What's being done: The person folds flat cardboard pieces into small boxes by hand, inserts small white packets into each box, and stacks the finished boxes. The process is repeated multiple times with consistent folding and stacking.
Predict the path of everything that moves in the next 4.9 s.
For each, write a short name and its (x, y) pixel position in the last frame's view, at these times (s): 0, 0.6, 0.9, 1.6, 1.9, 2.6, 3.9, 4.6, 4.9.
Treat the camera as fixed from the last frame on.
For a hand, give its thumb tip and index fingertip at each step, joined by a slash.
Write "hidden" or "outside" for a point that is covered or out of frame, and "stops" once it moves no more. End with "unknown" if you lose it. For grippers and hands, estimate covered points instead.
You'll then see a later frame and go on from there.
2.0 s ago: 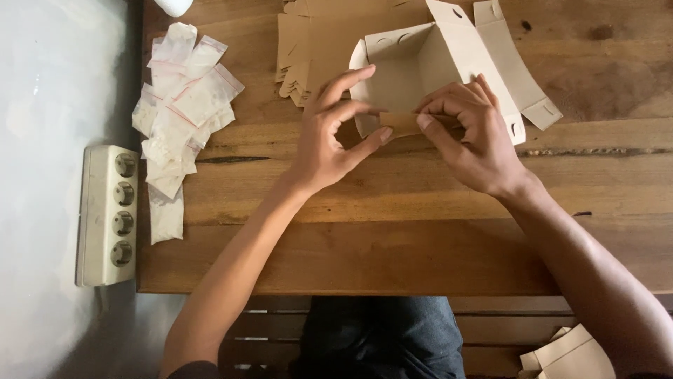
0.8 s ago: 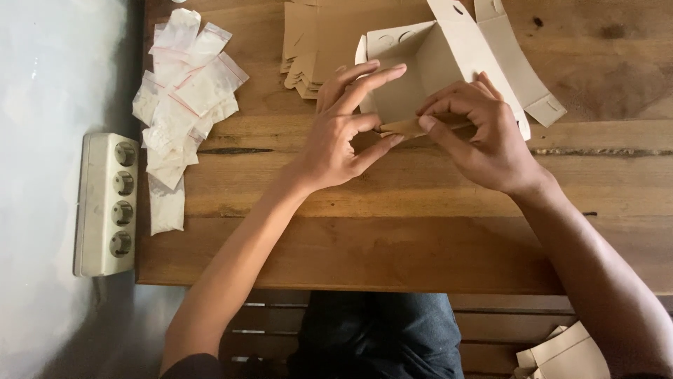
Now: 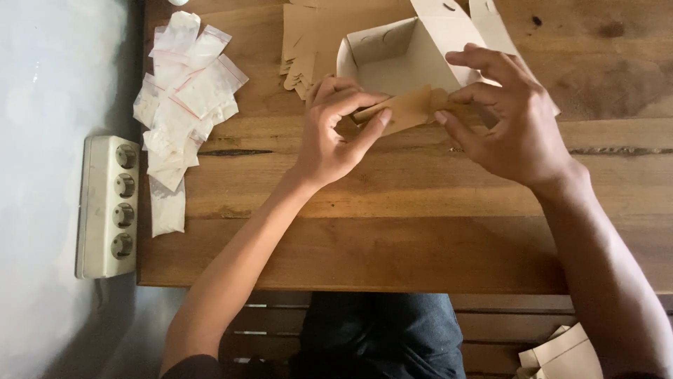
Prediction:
brown cardboard box with hinged lid: (408, 65) (409, 77) (407, 78) (410, 77) (412, 80) (420, 90) (409, 94) (416, 73) (425, 89)
left hand: (389, 115)/(388, 107) (403, 133)/(398, 131) (398, 125)/(395, 136) (405, 128)/(400, 135) (411, 143)/(404, 142) (411, 96)/(400, 84) (367, 67)/(362, 58) (349, 65)/(331, 84) (364, 112)/(350, 126)
right hand: (439, 114)/(450, 102) (432, 130)/(435, 124) (421, 133)/(430, 123) (412, 145)/(429, 127) (420, 147)/(422, 131) (418, 152)/(417, 145) (427, 152)/(420, 147) (516, 67)/(540, 22) (507, 52)/(513, 117)

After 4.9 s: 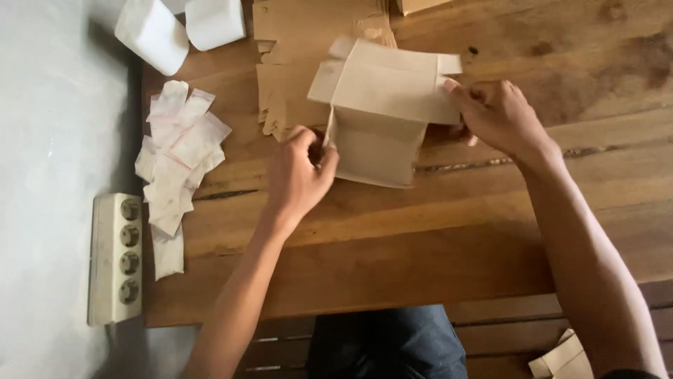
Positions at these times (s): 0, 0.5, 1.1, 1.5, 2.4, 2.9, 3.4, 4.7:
brown cardboard box with hinged lid: (381, 121) (363, 119) (344, 136) (357, 111) (353, 122) (342, 124) (344, 124) (355, 123)
left hand: (331, 146)/(320, 160) (341, 143)/(328, 152) (367, 161)/(365, 154) (381, 116)/(383, 108) (390, 130)/(389, 122) (382, 130)/(383, 117) (388, 133)/(383, 125) (388, 135)/(385, 130)
right hand: (446, 82)/(463, 135) (429, 96)/(437, 82) (408, 125)/(411, 116) (428, 96)/(428, 89) (406, 114)/(405, 112) (397, 127)/(403, 113) (391, 126)/(392, 115) (381, 143)/(423, 114)

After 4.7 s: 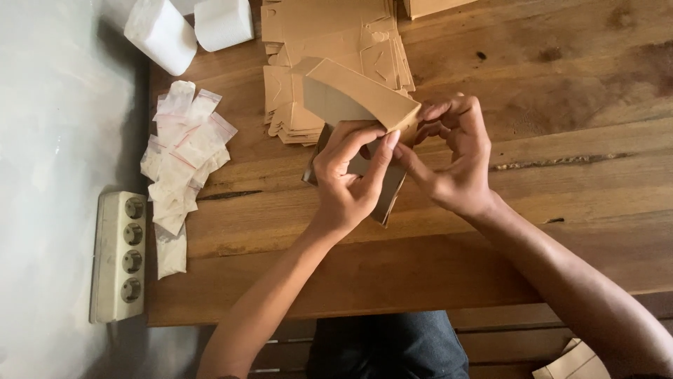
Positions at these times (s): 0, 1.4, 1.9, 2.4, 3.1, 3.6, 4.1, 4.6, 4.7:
brown cardboard box with hinged lid: (363, 126) (434, 105) (444, 98) (446, 98) (452, 100) (454, 107) (391, 133) (385, 142) (384, 144)
left hand: (396, 139)/(393, 133) (367, 129)/(360, 126) (376, 138)/(369, 133) (386, 139)/(379, 142) (393, 140)/(390, 135) (391, 141)/(389, 135) (329, 108)/(331, 102) (331, 108)/(328, 119) (330, 110)/(324, 125)
right hand: (388, 147)/(431, 119) (400, 146)/(399, 143) (420, 127)/(427, 123) (418, 127)/(425, 127) (413, 134)/(417, 134) (411, 136)/(399, 141) (468, 114)/(479, 76) (422, 132)/(427, 92) (423, 125)/(426, 91)

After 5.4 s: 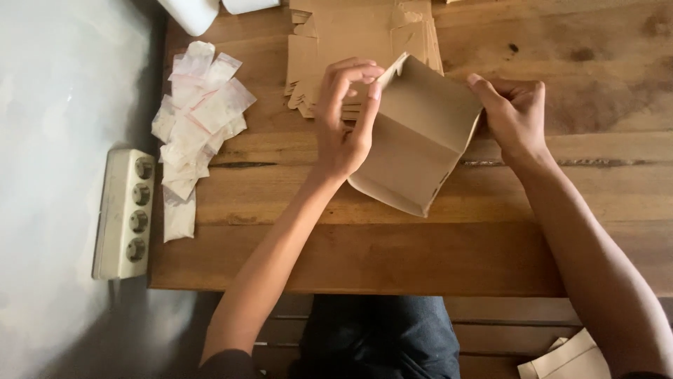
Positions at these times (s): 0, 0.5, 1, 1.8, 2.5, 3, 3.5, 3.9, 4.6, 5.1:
brown cardboard box with hinged lid: (415, 137) (418, 130) (414, 132) (409, 141) (410, 141) (402, 127) (397, 130) (394, 128) (448, 116) (437, 69)
small white zip packet: (223, 106) (213, 106) (204, 105) (384, 143) (380, 169) (378, 142) (367, 140) (362, 134) (422, 86) (422, 86)
left hand: (375, 88)/(379, 78) (260, 81)/(251, 64) (227, 91)/(229, 93) (362, 142)/(370, 133) (368, 158)/(369, 160) (365, 151)/(359, 158) (391, 192)/(360, 172) (395, 190)/(356, 163) (437, 211)/(369, 95) (428, 174)/(343, 84)
right hand: (473, 77)/(497, 112) (474, 75)/(468, 83) (475, 75)/(467, 82) (466, 76)/(463, 92) (465, 79)/(462, 94) (463, 78)/(461, 89) (465, 78)/(461, 86) (449, 101)/(441, 90) (521, 55)/(519, 56) (535, 49)/(516, 43)

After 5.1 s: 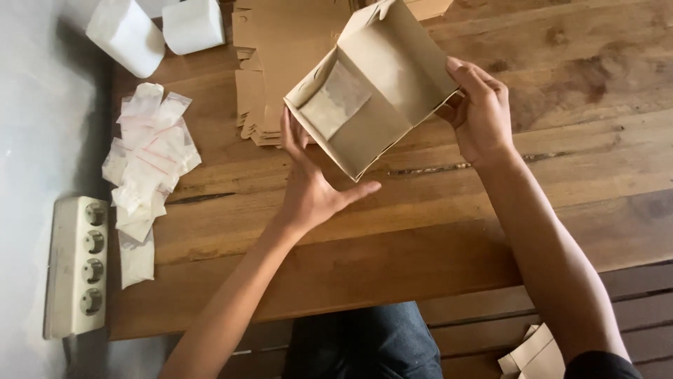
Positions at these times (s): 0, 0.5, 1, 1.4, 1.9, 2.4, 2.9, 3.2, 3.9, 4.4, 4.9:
brown cardboard box with hinged lid: (370, 89) (372, 90) (358, 108) (346, 118) (356, 125) (368, 131) (386, 143) (398, 138) outside outside outside
left hand: (378, 185)/(286, 111) (362, 177)/(302, 99) (364, 175)/(328, 112) (361, 168)/(332, 113) (348, 167)/(302, 122) (361, 167)/(342, 111) (378, 164)/(384, 83) (384, 191)/(415, 101) outside outside unknown
right hand: (451, 64)/(437, 61) (436, 71)/(434, 57) (381, 127)/(397, 74) (358, 152)/(371, 109) (365, 156)/(367, 128) (356, 162)/(373, 84) (398, 148)/(399, 84) (472, 80)/(501, 46) (462, 82)/(494, 50) stops

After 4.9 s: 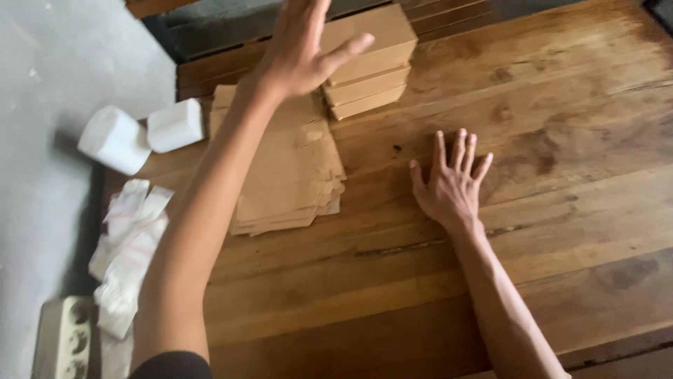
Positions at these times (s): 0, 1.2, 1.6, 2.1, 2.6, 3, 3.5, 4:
flat die-cut cardboard blank: (279, 153) (271, 147) (271, 145) (206, 156) (247, 178) (286, 187) (313, 193) (321, 201)
right hand: (414, 164)/(441, 131) (411, 168)/(435, 134) (412, 168)/(436, 134) (412, 168)/(436, 135) (404, 173)/(412, 150) (364, 195)/(354, 185) (367, 195)/(361, 183) (374, 201)/(383, 165)

